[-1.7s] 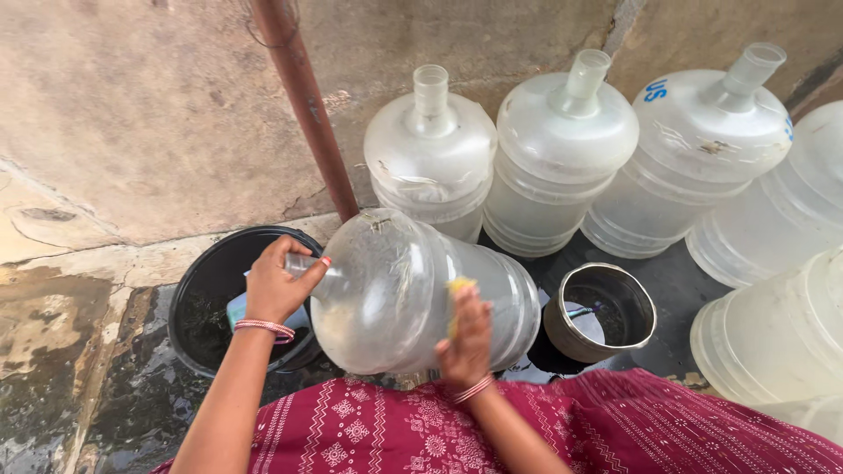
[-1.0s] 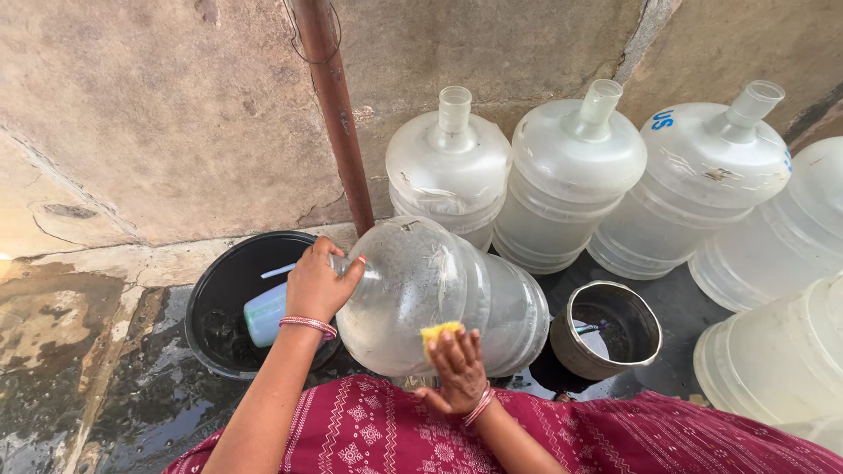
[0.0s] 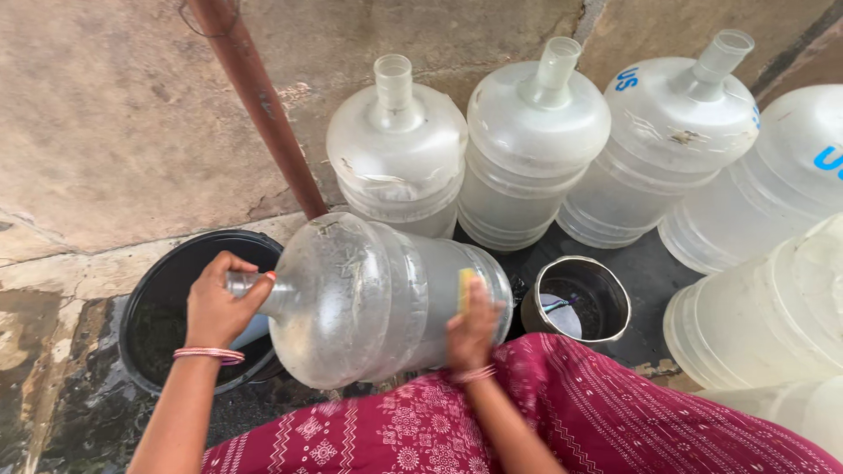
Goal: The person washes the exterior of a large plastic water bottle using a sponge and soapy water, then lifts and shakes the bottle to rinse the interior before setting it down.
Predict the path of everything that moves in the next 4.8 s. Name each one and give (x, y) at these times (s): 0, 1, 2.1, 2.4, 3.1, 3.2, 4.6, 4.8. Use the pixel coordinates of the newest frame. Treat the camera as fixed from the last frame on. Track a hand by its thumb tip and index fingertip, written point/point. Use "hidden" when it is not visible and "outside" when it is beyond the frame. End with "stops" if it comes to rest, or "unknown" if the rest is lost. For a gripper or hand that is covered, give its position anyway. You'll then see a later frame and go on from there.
large clear plastic water bottle: (389, 300) (391, 309) (386, 321) (386, 311) (390, 336) (384, 327) (390, 314) (378, 316)
yellow sponge: (466, 286) (455, 263) (366, 248) (372, 238) (345, 258) (334, 260) (366, 264) (435, 277)
left hand: (270, 277)/(250, 275) (288, 289)/(268, 274) (279, 342)/(284, 341) (340, 338)/(338, 330) (271, 413)/(265, 387) outside/(104, 473) (293, 256)/(284, 257) (271, 261)/(261, 261)
right hand: (455, 319)/(472, 286) (455, 267)/(455, 252) (337, 317)/(369, 250) (343, 307)/(377, 239) (332, 302)/(371, 234) (325, 305)/(356, 240) (338, 332)/(363, 259) (430, 308)/(443, 273)

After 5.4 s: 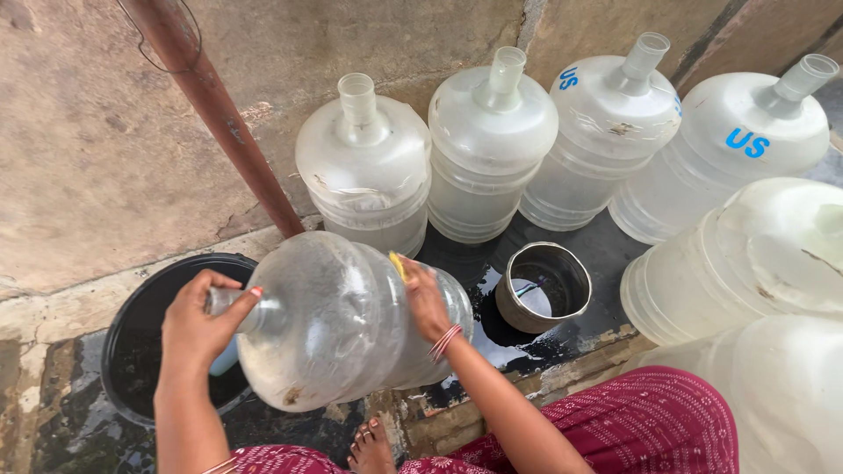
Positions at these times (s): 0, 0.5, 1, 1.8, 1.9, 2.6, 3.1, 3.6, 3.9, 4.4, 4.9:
large clear plastic water bottle: (353, 321) (366, 315) (380, 316) (370, 321) (377, 321) (379, 315) (385, 312) (377, 326) (376, 316) (374, 319) (368, 305)
yellow sponge: (398, 266) (484, 302) (379, 281) (481, 283) (481, 281) (481, 271) (402, 298) (376, 249) (338, 335) (313, 328) (476, 284)
left hand: (259, 292)/(234, 292) (256, 278)/(239, 284) (248, 281)/(233, 293) (246, 288)/(230, 294) (247, 287)/(230, 292) (253, 282)/(240, 287) (254, 281)/(240, 287) (286, 275)/(270, 279) (298, 270)/(280, 270) (290, 270)/(279, 273) (278, 274)/(267, 274)
right hand: (415, 283)/(408, 262) (500, 281)/(476, 293) (386, 320)/(391, 276) (474, 293)/(484, 282) (509, 301)/(495, 302) (474, 266)/(477, 268) (397, 341)/(400, 297) (395, 265)/(382, 263) (362, 358)/(339, 335) (315, 382)/(326, 314) (457, 295)/(467, 270)

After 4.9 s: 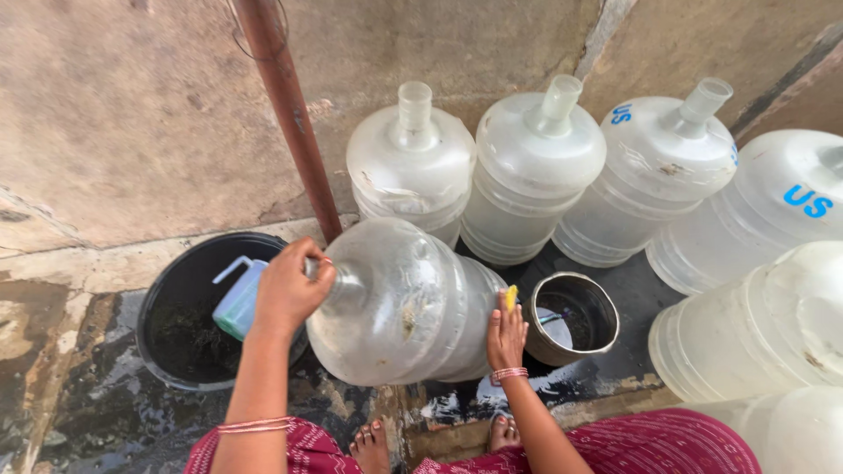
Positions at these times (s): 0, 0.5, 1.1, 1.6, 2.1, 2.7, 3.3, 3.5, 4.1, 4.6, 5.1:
large clear plastic water bottle: (406, 305) (410, 289) (404, 303) (414, 300) (414, 299) (412, 298) (417, 294) (412, 295) (410, 298) (414, 306) (414, 311)
yellow sponge: (511, 299) (477, 308) (523, 304) (446, 289) (432, 314) (514, 343) (450, 286) (513, 311) (464, 256) (368, 298) (375, 298)
left hand: (329, 264)/(318, 262) (321, 259)/(309, 258) (322, 253)/(301, 257) (314, 256)/(286, 259) (316, 259)/(303, 264) (322, 254)/(299, 261) (318, 252)/(297, 253) (316, 254)/(297, 257) (336, 259)/(322, 257) (342, 258)/(327, 257) (355, 259)/(336, 260)
right hand: (492, 308)/(503, 285) (466, 328)/(486, 303) (534, 301)/(532, 297) (457, 311)/(462, 281) (420, 353)/(441, 312) (540, 326)/(507, 318) (451, 316)/(465, 283) (497, 318)/(517, 305) (482, 262)/(468, 251) (386, 328)/(373, 299) (343, 371)/(362, 305)

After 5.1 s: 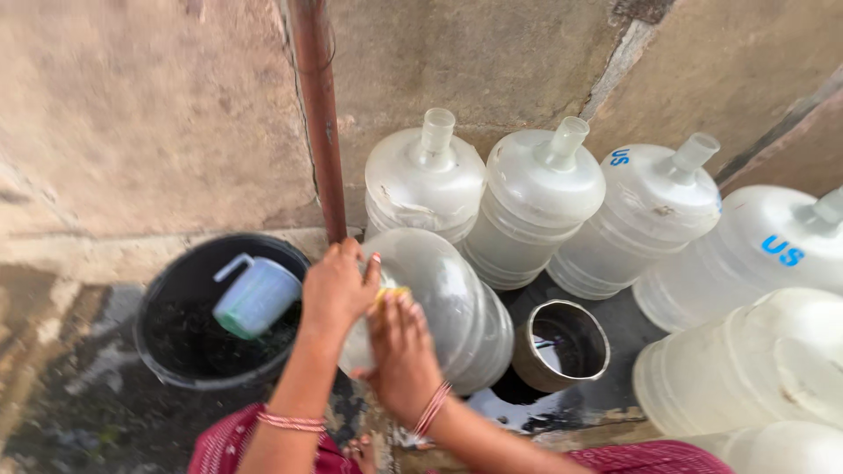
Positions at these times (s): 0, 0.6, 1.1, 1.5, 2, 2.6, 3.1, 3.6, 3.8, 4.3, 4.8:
large clear plastic water bottle: (428, 313) (424, 310) (442, 324) (459, 312) (456, 313) (439, 306) (410, 294) (405, 300) (406, 303) (412, 303) (418, 315)
yellow sponge: (391, 299) (386, 326) (403, 245) (406, 291) (410, 347) (472, 338) (427, 289) (481, 292) (496, 293) (507, 314) (460, 272)
left hand: (378, 259)/(359, 259) (381, 263)/(363, 261) (413, 272)/(401, 268) (485, 282)/(437, 260) (450, 286)/(425, 255) (384, 280)/(366, 267) (310, 254)/(290, 260) (316, 243)/(298, 262) (328, 253)/(299, 250) (324, 257)/(309, 260) (346, 269)/(333, 268)
right hand: (355, 368)/(378, 305) (405, 361)/(385, 331) (412, 251)/(402, 243) (405, 387)/(411, 350) (421, 383)/(408, 347) (460, 381)/(470, 339) (436, 326)/(439, 286) (521, 316)/(492, 323) (503, 294)/(495, 291) (494, 318)/(505, 307) (479, 270)/(460, 272)

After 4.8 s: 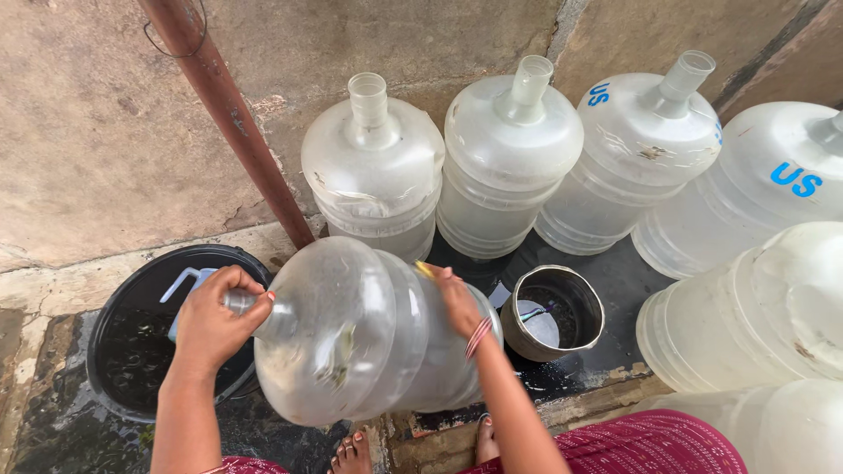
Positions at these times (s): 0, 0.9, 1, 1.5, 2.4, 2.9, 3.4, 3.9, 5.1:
large clear plastic water bottle: (373, 332) (372, 326) (372, 325) (373, 323) (377, 315) (373, 314) (381, 306) (387, 318) (367, 338)
yellow sponge: (425, 270) (403, 291) (399, 295) (382, 311) (462, 285) (494, 309) (476, 305) (512, 329) (378, 234)
left hand: (269, 297)/(254, 297) (257, 291)/(240, 292) (254, 290)/(238, 293) (250, 294)/(213, 275) (269, 284)/(228, 279) (264, 278)/(235, 274) (274, 271)/(247, 273) (280, 281)/(235, 264) (283, 282)/(258, 286)
right hand: (444, 268)/(429, 267) (504, 317)/(496, 320) (515, 318)/(489, 323) (406, 360)/(404, 306) (458, 305)/(461, 283) (472, 323)/(496, 304) (454, 333)/(477, 310) (532, 312)/(503, 315) (361, 252)/(356, 235)

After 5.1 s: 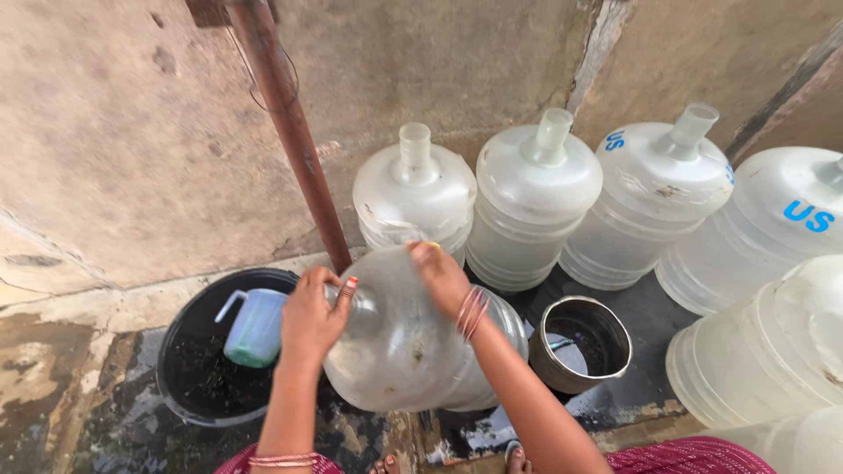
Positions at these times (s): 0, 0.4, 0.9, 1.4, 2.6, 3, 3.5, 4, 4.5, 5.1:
large clear plastic water bottle: (419, 333) (414, 337) (419, 329) (420, 323) (470, 347) (453, 359) (425, 362) (427, 370) (430, 355) (438, 345)
yellow sponge: (429, 246) (406, 302) (515, 323) (539, 404) (539, 404) (539, 404) (539, 404) hidden hidden hidden
left hand: (354, 282)/(332, 286) (342, 286)/(332, 288) (340, 281)/(318, 268) (328, 280)/(309, 275) (253, 403)/(226, 346) (263, 394)/(247, 347) (203, 468)/(199, 411) (267, 321)/(259, 288) (275, 309)/(265, 286) (239, 334)/(233, 293)
right hand: (417, 260)/(409, 249) (402, 359)/(395, 316) (518, 332)/(515, 316) (525, 316)/(534, 332) (644, 324)/(620, 300) (637, 333)/(608, 318) (628, 316)/(570, 316) (561, 325)/(544, 332) (569, 318)/(557, 329) (596, 311)/(568, 311)

